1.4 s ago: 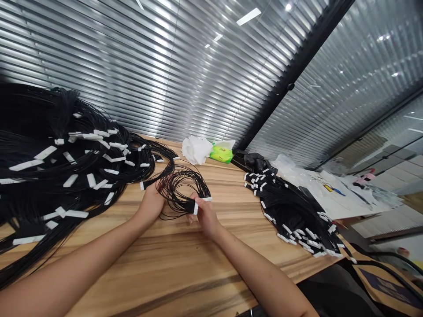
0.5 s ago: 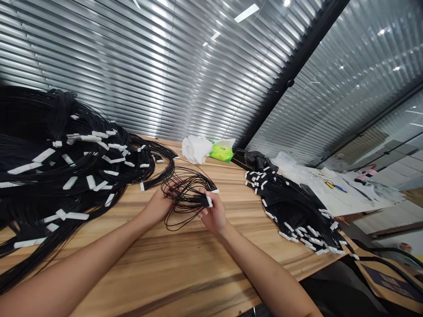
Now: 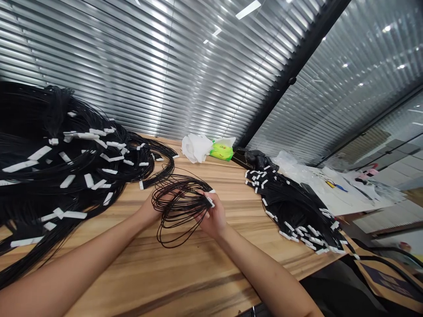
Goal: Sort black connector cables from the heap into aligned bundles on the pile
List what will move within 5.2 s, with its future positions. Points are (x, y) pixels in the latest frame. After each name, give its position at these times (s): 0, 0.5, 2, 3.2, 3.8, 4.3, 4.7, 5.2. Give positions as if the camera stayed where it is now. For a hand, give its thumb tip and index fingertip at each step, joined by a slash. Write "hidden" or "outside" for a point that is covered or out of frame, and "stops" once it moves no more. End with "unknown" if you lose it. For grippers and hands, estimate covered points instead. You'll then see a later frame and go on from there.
black cable bundle with white connectors: (182, 204) (183, 201) (165, 222) (176, 199) (196, 179) (198, 180) (195, 182) (193, 181)
left hand: (182, 187)/(186, 185) (184, 192)/(184, 189) (181, 205)/(188, 196) (181, 189)/(184, 182) (183, 192)/(183, 196) (186, 197)/(188, 193) (187, 195)/(188, 197) (185, 195)/(185, 196)
right hand: (204, 191)/(198, 195) (204, 189)/(204, 195) (189, 204)/(189, 218) (198, 191)/(193, 203) (209, 188)/(203, 193) (207, 190)/(202, 194) (202, 191)/(194, 198) (199, 191)/(193, 203)

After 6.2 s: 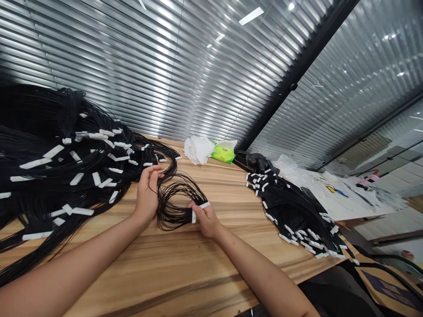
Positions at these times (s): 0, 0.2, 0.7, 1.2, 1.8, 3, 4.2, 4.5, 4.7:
black cable bundle with white connectors: (180, 201) (177, 205) (187, 197) (187, 195) (185, 199) (201, 180) (198, 183) stops
left hand: (158, 170)/(161, 167) (162, 169)/(172, 167) (172, 177)/(175, 186) (183, 187)/(187, 182) (186, 191)/(191, 191) (186, 198)/(189, 202) (192, 197)/(191, 199) (190, 196)/(186, 200) (193, 204)/(181, 210)
right hand: (194, 203)/(189, 213) (193, 200)/(188, 212) (206, 193)/(201, 205) (201, 195)/(195, 203) (200, 196)/(193, 206) (212, 188)/(205, 193) (201, 193)/(194, 202) (201, 191)/(194, 201) (206, 185)/(201, 196)

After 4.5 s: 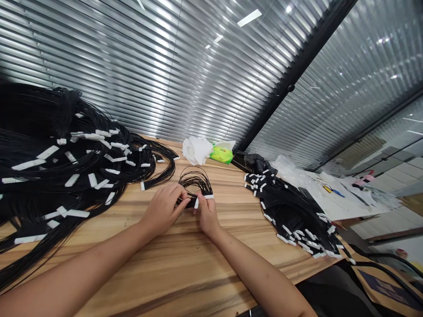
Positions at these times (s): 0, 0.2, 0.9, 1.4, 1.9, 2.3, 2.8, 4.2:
black cable bundle with white connectors: (196, 184) (195, 186) (194, 184) (188, 185) (190, 187) (184, 192) (180, 196) (193, 187)
left hand: (188, 197)/(184, 202) (191, 205)/(179, 211) (176, 188)/(173, 190) (164, 181)/(176, 178) (172, 186)/(184, 184) (178, 186)/(184, 187) (189, 198)/(193, 201) (189, 196)/(191, 196)
right hand: (199, 192)/(193, 203) (204, 186)/(199, 197) (207, 186)/(206, 196) (202, 193)/(196, 202) (203, 191)/(197, 201) (197, 195)/(192, 205) (192, 199)/(187, 209) (202, 193)/(196, 198)

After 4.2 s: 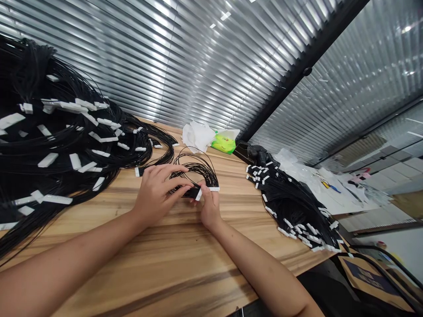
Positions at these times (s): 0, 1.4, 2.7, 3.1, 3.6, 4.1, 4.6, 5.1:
black cable bundle with white connectors: (193, 175) (194, 171) (181, 186) (190, 197) (186, 208) (168, 214) (183, 190) (184, 181)
left hand: (188, 185)/(191, 185) (181, 176)/(184, 177) (180, 179)/(180, 169) (185, 180)/(186, 170) (188, 178)/(187, 175) (189, 182)/(187, 182) (180, 169)/(181, 168) (165, 162)/(170, 154)
right hand: (203, 182)/(196, 188) (205, 179)/(202, 188) (205, 181)/(212, 198) (212, 179)/(215, 190) (205, 185)/(210, 197) (191, 197)/(191, 208) (203, 179)/(201, 187) (208, 177)/(204, 182)

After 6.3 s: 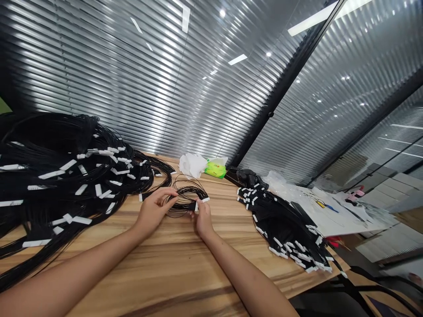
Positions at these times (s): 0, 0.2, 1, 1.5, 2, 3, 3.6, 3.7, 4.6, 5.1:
black cable bundle with white connectors: (188, 196) (188, 198) (184, 197) (184, 199) (190, 194) (175, 201) (167, 232) (168, 222) (168, 214) (159, 206)
left hand: (176, 197)/(176, 194) (180, 202)/(183, 200) (182, 208)/(182, 209) (182, 208)/(179, 212) (180, 207)/(179, 212) (170, 193)/(173, 184) (182, 211)/(185, 192) (179, 205)/(180, 188) (173, 191)/(176, 191) (153, 179)/(165, 183)
right hand: (198, 197)/(193, 201) (196, 199)/(190, 203) (189, 205)/(184, 214) (188, 205)/(184, 213) (202, 195)/(197, 197) (189, 204)/(187, 212) (188, 208)/(187, 221) (190, 205)/(190, 217) (197, 193)/(190, 197) (192, 193)/(190, 195)

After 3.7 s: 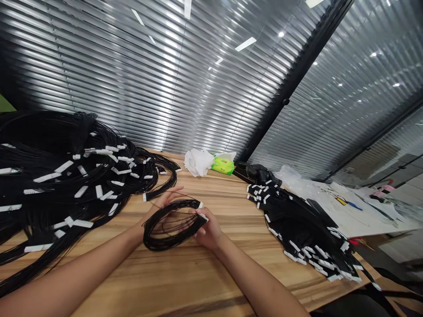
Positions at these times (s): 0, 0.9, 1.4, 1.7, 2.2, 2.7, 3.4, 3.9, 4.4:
black cable bundle with white connectors: (172, 225) (172, 215) (163, 207) (158, 218) (83, 32) (37, 115) hidden hidden hidden
left hand: (183, 207)/(185, 188) (177, 191)/(180, 191) (155, 179)/(169, 182) (154, 182)/(167, 184) (153, 183)/(161, 184) (159, 182)/(167, 183) (162, 178)/(166, 176) stops
right hand: (195, 207)/(196, 219) (202, 193)/(195, 197) (197, 193)/(196, 194) (168, 209)/(165, 211) (55, 74)/(62, 99) (58, 149)/(64, 139) (299, 201)/(310, 204) (296, 202)/(307, 201) (292, 200)/(302, 201)

